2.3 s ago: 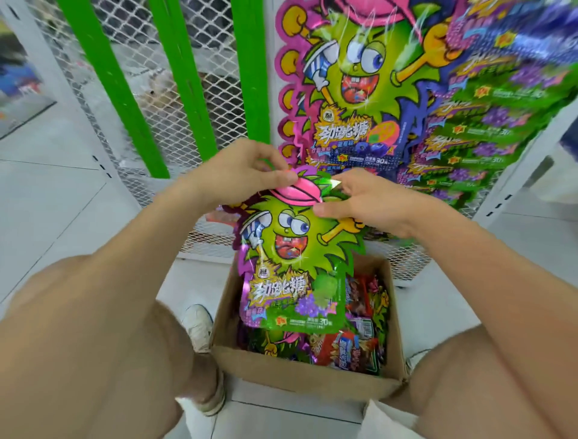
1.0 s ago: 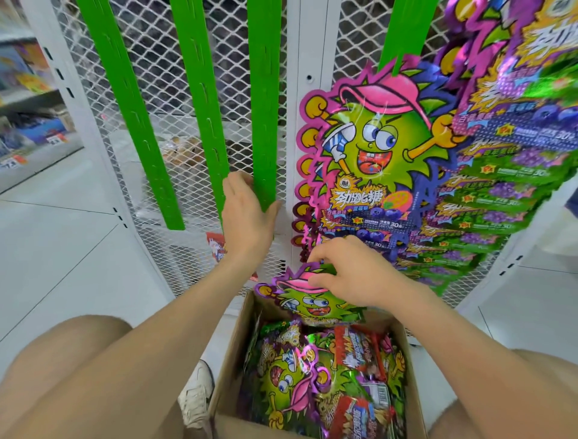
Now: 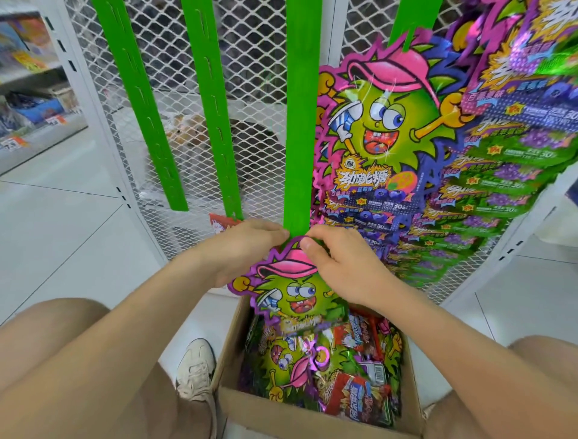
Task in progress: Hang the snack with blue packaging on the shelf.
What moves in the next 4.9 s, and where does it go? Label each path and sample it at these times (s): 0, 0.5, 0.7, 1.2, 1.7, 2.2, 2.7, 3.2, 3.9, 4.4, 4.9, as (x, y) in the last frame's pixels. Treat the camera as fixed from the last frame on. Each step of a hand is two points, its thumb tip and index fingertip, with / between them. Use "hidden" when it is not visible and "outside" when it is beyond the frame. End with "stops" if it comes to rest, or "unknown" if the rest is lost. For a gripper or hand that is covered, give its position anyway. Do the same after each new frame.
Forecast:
green monster candy bag: (294, 291) (302, 288) (303, 307) (287, 288) (275, 243) (275, 243) (275, 243) (275, 243) hidden hidden hidden
green monster candy bag: (285, 316) (285, 316) (285, 316) (285, 316) (285, 316) (289, 312) (336, 340) (346, 283) (293, 278) stops
green plastic hanging strip: (302, 118) (303, 116) (301, 118) (296, 130) (273, 138) (273, 138) (273, 138) (271, 87) (282, 92) (291, 100) (289, 103)
left hand: (292, 232)/(296, 236) (309, 230)/(300, 249) (309, 235)/(297, 259) (291, 253)/(282, 255) (264, 326)/(256, 313) (284, 309)/(269, 310) (309, 246)/(302, 256) (274, 202)/(256, 187) (282, 197)/(264, 229) (288, 209)/(289, 231) (297, 214)/(289, 238)
right hand: (304, 239)/(311, 255) (311, 222)/(315, 231) (313, 224)/(327, 250) (306, 267)/(319, 265) (324, 339)/(331, 333) (335, 305)/(333, 301) (354, 263)/(368, 268) (331, 255)/(336, 255) (293, 230)/(300, 220) (297, 216)/(307, 207) (302, 224)/(312, 217)

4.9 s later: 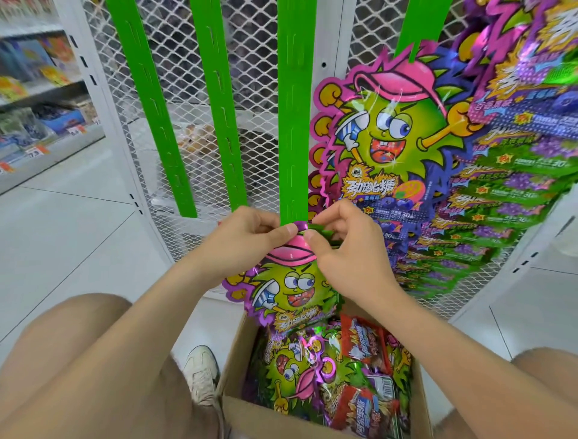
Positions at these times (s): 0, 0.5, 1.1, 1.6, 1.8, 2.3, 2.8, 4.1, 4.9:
green monster candy bag: (294, 282) (292, 290) (296, 323) (304, 307) (309, 310) (302, 297) (296, 251) (296, 251) hidden
green monster candy bag: (288, 367) (288, 367) (288, 367) (288, 367) (288, 367) (288, 367) (288, 367) (334, 310) (298, 253)
green plastic hanging strip: (295, 113) (296, 114) (297, 129) (305, 121) (307, 122) (306, 122) (287, 118) (287, 118) (294, 81)
left hand: (302, 222)/(294, 245) (295, 217)/(293, 246) (296, 230)/(295, 248) (307, 231)/(308, 249) (304, 238)/(307, 256) (300, 234)/(306, 252) (276, 246)/(273, 223) (303, 268)/(311, 260) (285, 164)/(289, 188)
right hand: (307, 232)/(317, 225) (311, 235)/(320, 231) (307, 265)/(313, 258) (315, 239)/(323, 234) (317, 236)/(325, 231) (312, 237)/(322, 232) (323, 269)/(318, 267) (357, 298)/(385, 286) (313, 212)/(317, 221)

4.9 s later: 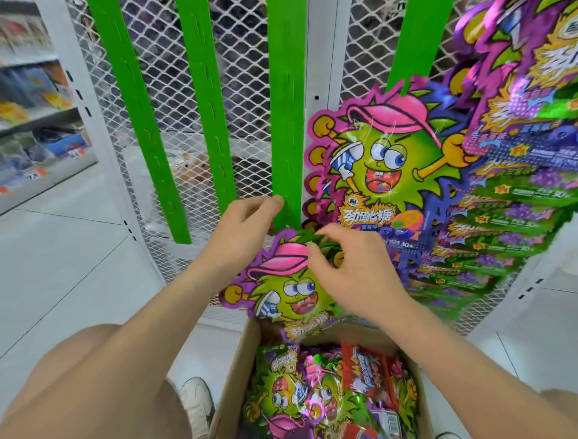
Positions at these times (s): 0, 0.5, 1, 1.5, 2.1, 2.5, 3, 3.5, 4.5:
green monster candy bag: (294, 290) (278, 292) (279, 289) (289, 287) (280, 255) (280, 255) (280, 255) (280, 255) hidden
green monster candy bag: (282, 394) (282, 394) (282, 394) (282, 394) (282, 394) (290, 417) (325, 372) (317, 297) (281, 261)
green plastic hanging strip: (287, 113) (286, 114) (288, 119) (292, 129) (290, 195) (290, 195) (290, 195) (290, 195) (284, 88)
left hand: (280, 194)/(284, 217) (289, 218)/(273, 250) (295, 220)/(297, 242) (282, 237)/(282, 224) (284, 375)/(295, 372) (292, 388)/(312, 373) (308, 350)/(330, 345) (260, 224)/(254, 201) (284, 185)/(278, 214)
right hand: (309, 243)/(313, 251) (297, 229)/(310, 250) (305, 230)/(320, 247) (317, 251)/(322, 251) (353, 362)/(361, 366) (351, 368)/(359, 367) (360, 364)/(375, 344) (334, 263)/(338, 268) (294, 194)/(305, 206)

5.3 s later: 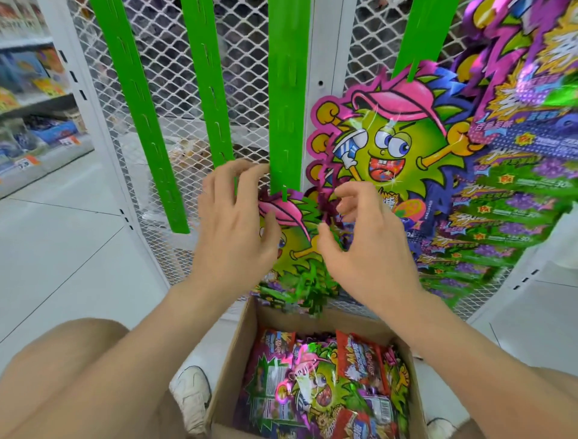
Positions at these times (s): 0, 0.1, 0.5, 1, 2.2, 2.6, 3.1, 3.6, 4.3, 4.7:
green monster candy bag: (322, 389) (322, 389) (322, 389) (326, 389) (307, 239) (290, 217) (294, 229) (293, 223) (279, 208) (279, 208)
green plastic hanging strip: (288, 98) (288, 98) (288, 98) hidden (286, 63) (287, 18) (295, 30) (291, 27) (282, 78) (282, 78)
left hand: (267, 214)/(262, 171) (270, 230)/(261, 184) (309, 356)/(303, 361) (317, 363)/(303, 348) (261, 153)/(273, 144) (280, 123)/(296, 153) (282, 146)/(283, 176) (281, 130)/(285, 164) (291, 231)/(296, 210) (326, 398)/(318, 401)
right hand: (322, 224)/(334, 199) (327, 245)/(330, 232) (353, 341)/(367, 342) (365, 351)/(374, 353) (319, 204)/(319, 200) (302, 133)/(312, 148) (306, 151)/(331, 179) (297, 141)/(322, 166) (334, 243)/(329, 234) (374, 351)/(383, 363)

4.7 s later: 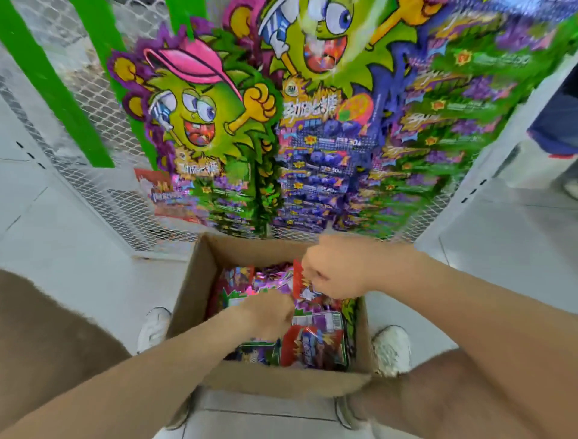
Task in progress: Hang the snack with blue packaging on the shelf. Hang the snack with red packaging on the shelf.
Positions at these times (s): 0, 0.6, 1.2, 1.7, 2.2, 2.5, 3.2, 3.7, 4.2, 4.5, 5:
red snack packet: (312, 348) (302, 312) (176, 228) (173, 194) (168, 229) (141, 223) (121, 224) (129, 233) (145, 180) stops
red snack packet: (312, 291) (312, 291) (312, 291) (312, 291) (312, 291) (312, 291) (312, 291) (312, 291) (312, 291) (312, 291) (306, 280)
red snack packet: (164, 195) (164, 195) (164, 195) (164, 195) (150, 228) (142, 251) (129, 263) hidden hidden hidden (165, 203)
green plastic hanging strip: (113, 59) (113, 59) (113, 59) outside outside outside outside outside (63, 41) stops
left hand: (282, 319)/(275, 322) (303, 305)/(296, 304) (163, 142)/(152, 148) (144, 85)/(101, 78) (122, 149)/(109, 172) (117, 164)/(111, 192) (110, 169)/(112, 199) (116, 176)/(96, 204) (168, 246)/(164, 235) (251, 305)/(252, 298) (291, 287)/(289, 289)
right hand: (321, 270)/(329, 280) (326, 259)/(329, 265) (192, 212)/(201, 210) (193, 183)/(196, 183) (187, 196)/(198, 196) (153, 184)/(165, 178) (138, 178)/(158, 203) (143, 197)/(173, 219) (217, 256)/(241, 258) (282, 258)/(303, 266) (314, 257)/(327, 262)

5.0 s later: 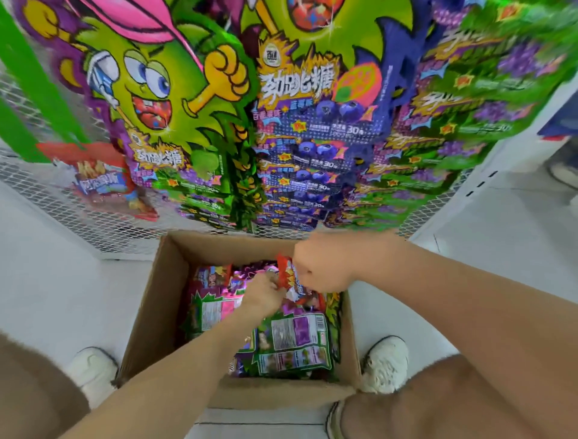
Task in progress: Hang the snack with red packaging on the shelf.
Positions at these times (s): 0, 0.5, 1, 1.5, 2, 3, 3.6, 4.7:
red snack packet: (95, 177) (95, 177) (95, 177) (30, 200) outside outside hidden hidden
red snack packet: (296, 282) (241, 284) (152, 224) (108, 209) (51, 206) (59, 257) (71, 159) (71, 159)
blue monster candy bag: (221, 319) (221, 319) (221, 319) (221, 319) (221, 319) (221, 319) (221, 319) (229, 310)
red snack packet: (126, 206) (126, 206) (126, 206) (113, 247) (96, 295) hidden hidden hidden
green plastic hanging strip: (14, 109) (14, 109) (14, 109) outside outside outside outside outside
left hand: (281, 291)/(279, 294) (220, 258)/(226, 260) (59, 132)/(39, 96) (53, 102)/(60, 121) outside/(16, 174) outside (152, 270)/(156, 264) (239, 277)/(244, 263)
right hand: (306, 267)/(321, 273) (268, 254)/(272, 248) (166, 203)/(194, 219) (110, 176)/(143, 192) (41, 147)/(77, 186) (76, 192)/(95, 235) (202, 278)/(216, 279) (273, 250)/(283, 249)

